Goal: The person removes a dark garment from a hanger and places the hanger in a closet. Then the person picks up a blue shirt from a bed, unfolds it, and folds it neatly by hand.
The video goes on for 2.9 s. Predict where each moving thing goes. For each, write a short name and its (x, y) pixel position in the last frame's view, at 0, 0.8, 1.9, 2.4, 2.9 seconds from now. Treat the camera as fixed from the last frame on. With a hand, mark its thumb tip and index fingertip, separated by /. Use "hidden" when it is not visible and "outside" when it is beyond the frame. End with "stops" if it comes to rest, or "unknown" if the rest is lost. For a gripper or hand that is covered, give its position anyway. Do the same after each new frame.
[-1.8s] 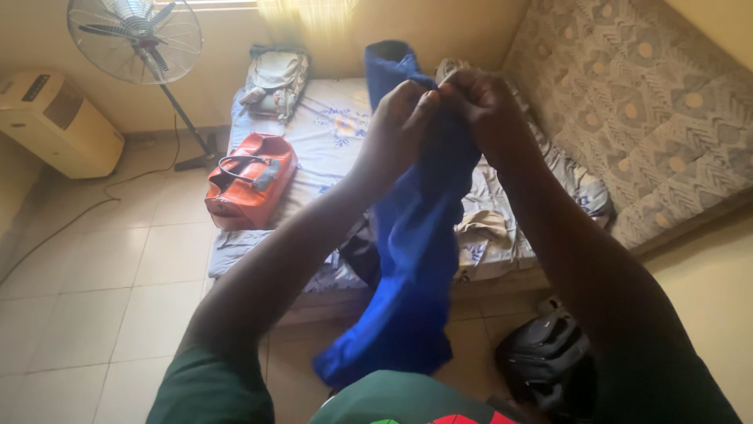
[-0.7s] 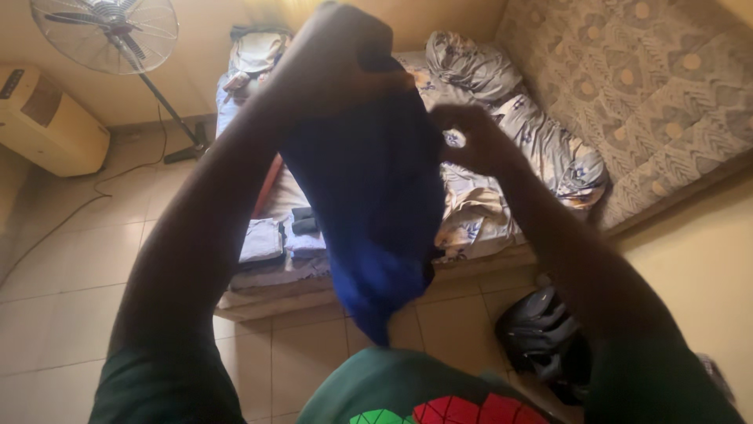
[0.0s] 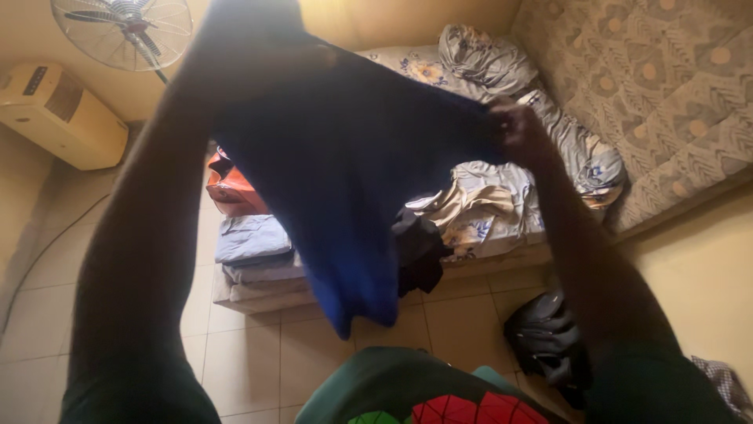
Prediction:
blue shirt: (341, 159) (321, 154) (318, 176) (320, 170) (331, 163)
right hand: (478, 138)/(478, 134) (489, 123)/(480, 131) (411, 175)/(404, 164) (480, 157)/(468, 138) (478, 162)/(474, 145)

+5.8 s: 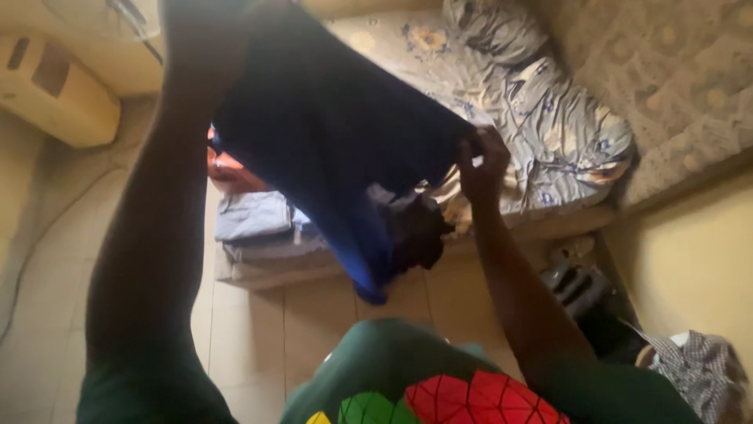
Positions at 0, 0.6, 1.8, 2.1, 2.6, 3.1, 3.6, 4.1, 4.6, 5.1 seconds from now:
blue shirt: (329, 130) (376, 192) (368, 190) (364, 184) (380, 187) (370, 184) (385, 219) (370, 207) (376, 215) (375, 192)
right hand: (462, 142)/(467, 142) (568, 104)/(563, 130) (506, 133)/(506, 127) (494, 137)/(496, 130) (521, 121)/(523, 123) (505, 116)/(512, 116) (407, 141)/(409, 140) (414, 135)/(416, 135) (406, 151)/(406, 146) (543, 92)/(552, 92)

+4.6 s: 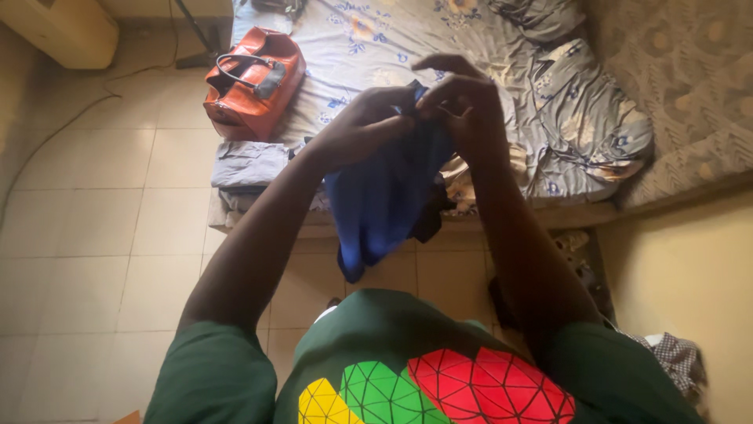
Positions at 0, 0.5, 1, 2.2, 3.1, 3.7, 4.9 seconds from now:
blue shirt: (382, 177) (382, 153) (422, 127) (328, 196) (341, 194) (330, 194) (355, 172)
left hand: (405, 125)/(421, 115) (333, 111)/(324, 95) (292, 87)/(289, 86) (350, 175)/(362, 180) (350, 176)/(371, 182) (319, 159)/(347, 162) (277, 91)/(281, 70)
right hand: (424, 111)/(426, 104) (578, 67)/(589, 68) (641, 34)/(647, 38) (409, 174)/(408, 163) (425, 174)/(417, 164) (451, 150)/(443, 156) (459, 159)/(459, 143)

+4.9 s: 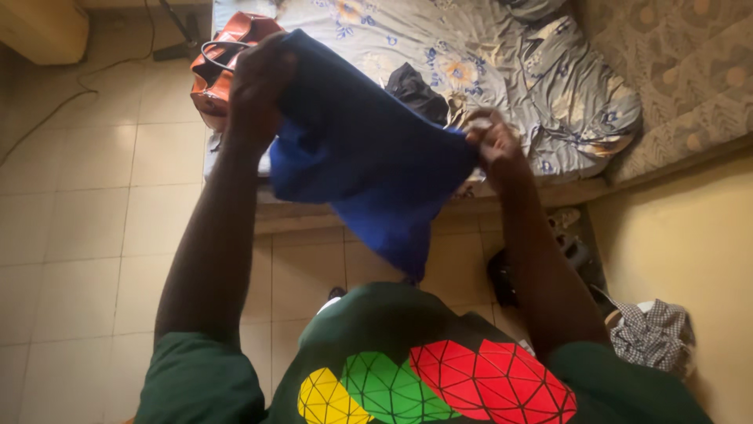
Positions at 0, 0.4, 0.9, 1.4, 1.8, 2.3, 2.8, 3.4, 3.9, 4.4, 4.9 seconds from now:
blue shirt: (371, 153) (401, 147) (406, 166) (378, 140) (398, 167) (385, 184) (410, 180) (413, 175) (387, 175) (387, 145) (380, 164)
left hand: (293, 69)/(295, 48) (312, 113)/(307, 85) (317, 166)/(325, 156) (410, 159)/(414, 142) (330, 146)/(356, 142) (322, 133)/(331, 140) (363, 174)/(356, 147) (348, 171)/(357, 153) (315, 126)/(323, 138) (317, 162)/(319, 140) (296, 155)/(317, 158)
right hand: (471, 137)/(470, 121) (471, 130)/(479, 96) (495, 120)/(477, 110) (470, 66)/(469, 68) (486, 90)/(478, 99) (471, 160)/(453, 144) (487, 126)/(472, 113) (483, 120)/(471, 112) (474, 146)/(474, 146) (456, 160)/(459, 148) (448, 182)/(439, 161)

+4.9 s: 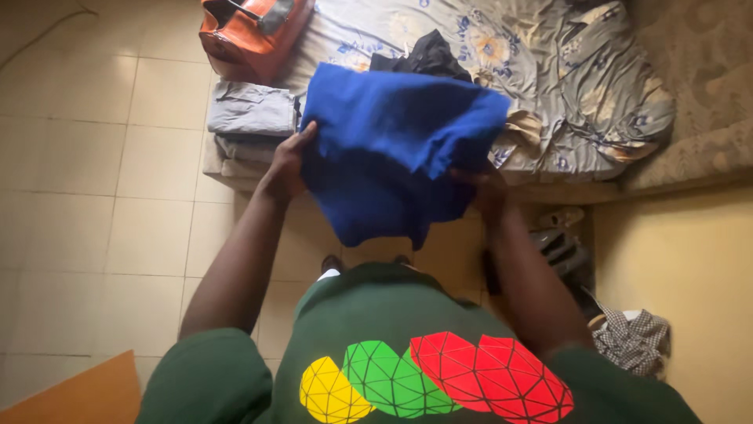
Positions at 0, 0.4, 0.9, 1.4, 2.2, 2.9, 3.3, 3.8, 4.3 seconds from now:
blue shirt: (400, 147) (402, 200) (411, 207) (387, 186) (415, 164) (401, 200) (394, 217) (402, 215) (425, 162)
left hand: (313, 127)/(334, 132) (337, 164)/(330, 159) (330, 178)/(342, 160) (341, 144)/(344, 144) (315, 148)/(341, 144) (343, 169)/(349, 172) (320, 176)/(328, 164) (324, 200)/(337, 187) (328, 161)/(333, 142)
right hand: (469, 176)/(462, 151) (462, 185)/(456, 172) (466, 187)/(472, 165) (464, 203)/(453, 188) (501, 146)/(502, 129) (482, 183)/(472, 184) (457, 210)/(453, 201) (483, 211)/(474, 194) (504, 168)/(510, 147)

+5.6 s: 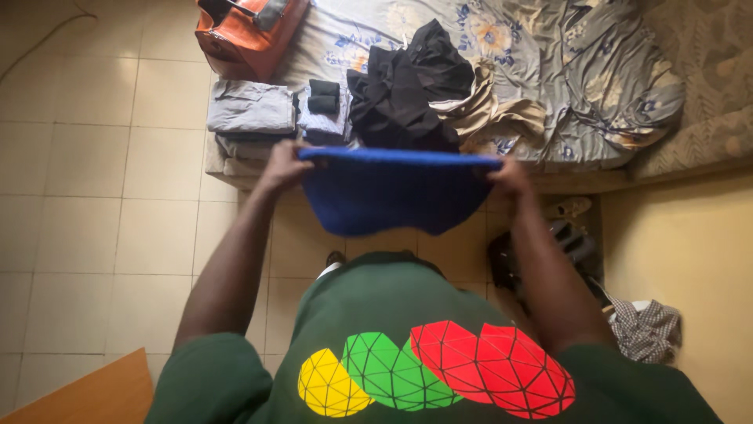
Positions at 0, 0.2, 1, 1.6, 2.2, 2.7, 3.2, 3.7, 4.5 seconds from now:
blue shirt: (398, 188) (409, 147) (402, 191) (406, 158) (409, 176) (402, 183) (400, 166) (363, 181) (305, 170)
left hand: (319, 164)/(322, 152) (310, 133)/(311, 123) (336, 163)/(335, 146) (315, 146)/(315, 123) (336, 167)/(335, 148) (336, 184)/(335, 161) (308, 183)/(289, 157) (289, 203)/(291, 189) (226, 199)/(229, 183)
right hand: (484, 175)/(475, 155) (490, 153)/(497, 132) (464, 188)/(461, 172) (500, 155)/(496, 140) (484, 167)/(487, 137) (472, 186)/(469, 162) (483, 128)/(487, 111) (436, 160)/(431, 142) (383, 164)/(381, 148)

